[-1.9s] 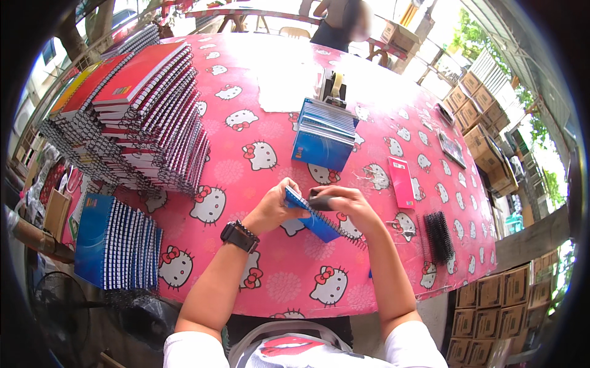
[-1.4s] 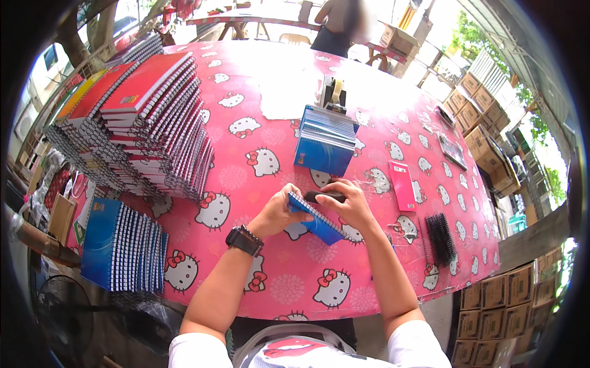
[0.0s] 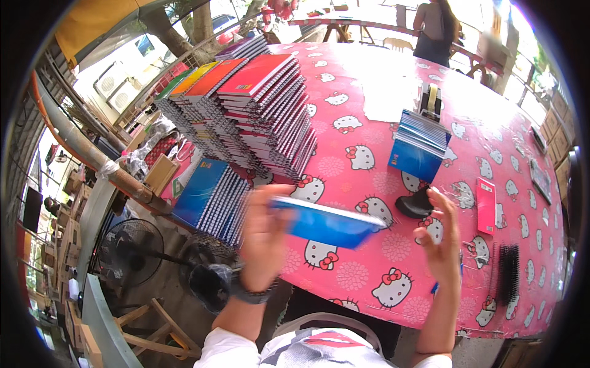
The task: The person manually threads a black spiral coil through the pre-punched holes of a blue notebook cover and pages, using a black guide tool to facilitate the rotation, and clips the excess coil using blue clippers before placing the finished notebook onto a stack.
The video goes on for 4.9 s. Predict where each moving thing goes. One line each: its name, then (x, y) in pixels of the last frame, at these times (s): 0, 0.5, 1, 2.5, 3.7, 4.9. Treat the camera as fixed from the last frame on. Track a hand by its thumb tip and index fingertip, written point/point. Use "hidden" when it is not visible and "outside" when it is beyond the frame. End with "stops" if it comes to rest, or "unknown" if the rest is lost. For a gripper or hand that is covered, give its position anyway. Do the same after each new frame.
blue notebook: (324, 224) (197, 191) (205, 180) (202, 187) stops
blue notebook: (415, 161) (415, 161) (415, 161) (381, 238) (386, 244) (381, 242)
black spiral coil: (327, 211) (213, 196) (221, 180) hidden hidden hidden
black spiral coil: hidden hidden hidden (488, 250) (431, 259) (423, 272)
left hand: (285, 214)/(273, 193) (172, 205)/(160, 196) (216, 185)/(211, 171) (390, 246)/(397, 242) (396, 248)/(403, 245) (413, 263)/(415, 251)
right hand: (413, 230)/(430, 193) (426, 225)/(429, 213) (424, 228)/(428, 219) (486, 248)/(488, 243) (423, 260)/(428, 252) (402, 218)/(415, 191)

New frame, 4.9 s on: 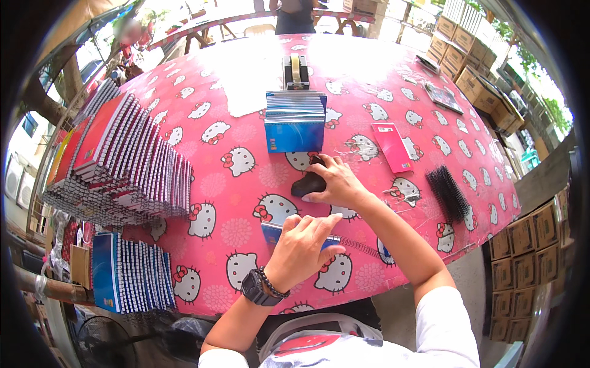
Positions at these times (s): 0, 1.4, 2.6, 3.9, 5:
blue notebook: (297, 236) (305, 230) (301, 228) (313, 235) (304, 249)
black guide tool: (310, 181) (321, 211) (318, 242) (316, 201) (311, 196)
black spiral coil: (355, 245) (331, 229) (291, 219) (310, 225) (305, 246)
left hand: (339, 242)/(335, 230) (294, 228)/(284, 220) (290, 227)/(283, 220) (298, 232)/(291, 220) (307, 248)/(301, 240)
right hand: (308, 199)/(310, 168) (347, 205)/(327, 209) (329, 263)/(315, 242) (312, 223)/(311, 190) (311, 253)/(314, 239)

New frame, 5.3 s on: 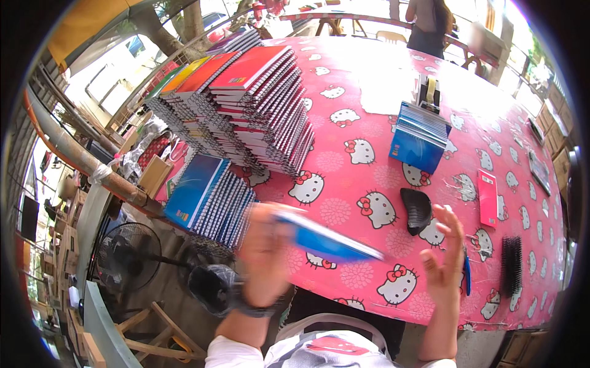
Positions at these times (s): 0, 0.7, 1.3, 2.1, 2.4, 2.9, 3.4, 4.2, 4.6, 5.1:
blue notebook: (324, 239) (201, 184) stops
blue notebook: (416, 153) (416, 153) (414, 151) (386, 216) (396, 217) (395, 221) (396, 225) (384, 218) (384, 220) (392, 230)
black guide tool: (416, 209) (416, 209) (435, 214) (437, 216) (437, 216) (437, 216) (437, 216) (434, 215) (421, 219) (435, 222)
black spiral coil: hidden hidden hidden (506, 251) (509, 250) (443, 236) (439, 239) (435, 245) (429, 256) (423, 251)
left hand: (277, 227)/(281, 212) (202, 140)/(199, 131) (421, 151)/(427, 140) (388, 212)/(393, 208) (399, 217)/(406, 215) (399, 221)/(411, 222) (399, 224)/(408, 225) (415, 243)/(415, 232) (411, 243)/(410, 233) (395, 233)/(390, 220)
right hand: (425, 240)/(435, 219) (422, 246)/(428, 228) (428, 238)/(443, 206) (493, 249)/(499, 249) (500, 245)/(502, 240) (438, 241)/(439, 227) (434, 243)/(435, 232) (431, 225)/(435, 203) (413, 235)/(418, 208) (437, 239)/(433, 212)

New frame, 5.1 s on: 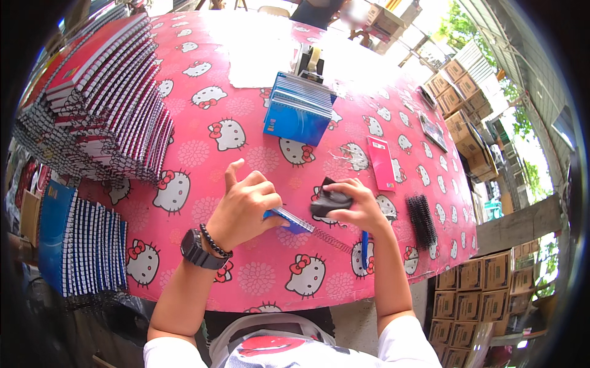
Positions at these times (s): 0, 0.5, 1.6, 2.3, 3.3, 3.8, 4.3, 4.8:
blue notebook: (281, 219) (283, 219) (293, 208) (285, 216) (24, 221) (47, 232) stops
blue notebook: (296, 125) (296, 125) (296, 125) (296, 125) (296, 125) (294, 124) (267, 159) (279, 219)
black guide tool: (330, 201) (325, 207) (295, 182) (325, 174) stops
black spiral coil: (324, 236) (321, 240) (299, 202) (306, 206) hidden hidden hidden hidden
left hand: (286, 223)/(277, 210) (284, 225)/(276, 212) (282, 208)/(269, 186) (288, 210)/(284, 196) unknown
right hand: (338, 220)/(326, 191) (334, 223)/(314, 207) (301, 182)/(293, 177) (294, 212)/(301, 191) (322, 193)/(323, 176) (311, 125)/(316, 110) (287, 167)/(292, 157) (392, 207)/(398, 200)

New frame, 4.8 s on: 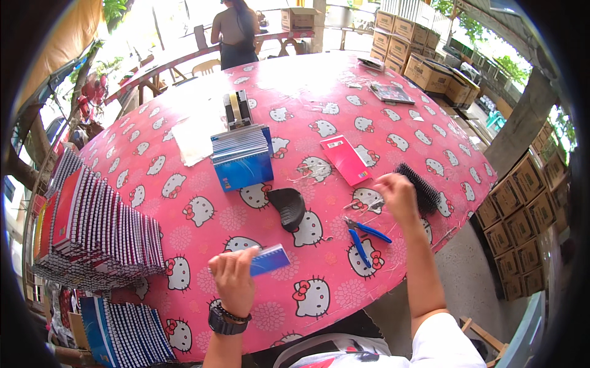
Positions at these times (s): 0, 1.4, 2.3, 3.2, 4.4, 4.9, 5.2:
blue notebook: (260, 262) (243, 259) (240, 265) (259, 258) (270, 258) (276, 266) (280, 267)
black guide tool: (289, 207) (289, 207) (279, 210) (283, 234) (305, 223) (311, 246) (312, 239)
black spiral coil: hidden (301, 237) (299, 267) (294, 252) (300, 249) (298, 266) (293, 265)
left hand: (250, 262)/(256, 249) (265, 257)/(264, 250) (279, 265)/(272, 256) (266, 258)/(254, 251) (263, 256)/(228, 217) (270, 262)/(257, 247) (274, 264)/(260, 252)
right hand: (372, 193)/(375, 183) (294, 247)/(285, 238) (296, 232)/(273, 204) (295, 233)/(279, 235) (321, 212)/(293, 227) (319, 249)/(303, 249) (313, 249)/(299, 245)

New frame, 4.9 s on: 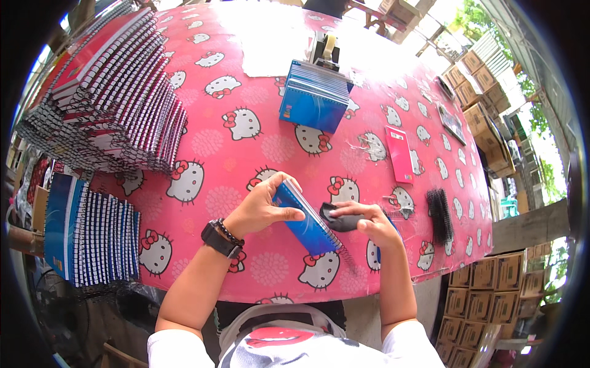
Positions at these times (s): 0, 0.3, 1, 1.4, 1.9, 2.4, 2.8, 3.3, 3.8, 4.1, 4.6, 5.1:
blue notebook: (306, 221) (308, 223) (305, 226) (309, 221) (304, 215) (302, 196) (304, 202) (311, 202) (294, 205) (78, 237) (65, 218) (63, 212)
black guide tool: (343, 217) (348, 212) (332, 204) (320, 195) (348, 169) (341, 172) stops
black spiral coil: (327, 232) (326, 229) (325, 234) (328, 229) (325, 208) (307, 193) (306, 198) (316, 200) (192, 204) (67, 205) (80, 216) (81, 208)
left hand: (303, 215)/(296, 193) (303, 218)/(295, 199) (301, 220)/(295, 200) (298, 212)/(294, 192) (296, 196)/(288, 170) (295, 195)/(294, 187) (298, 199)/(300, 191) (297, 201)/(299, 193) (298, 202)/(298, 195) (32, 281)/(21, 240) (70, 176)/(67, 168) (83, 236)/(47, 190)
right hand: (364, 226)/(335, 217) (361, 224)/(336, 211) (335, 212)/(326, 196) (330, 210)/(318, 194) (334, 187)/(351, 158) (314, 200)/(309, 187) (295, 214)/(307, 168) (304, 207)/(309, 193) (313, 211)/(307, 193) (371, 203)/(381, 176) (339, 213)/(338, 208) (249, 243)/(234, 234)

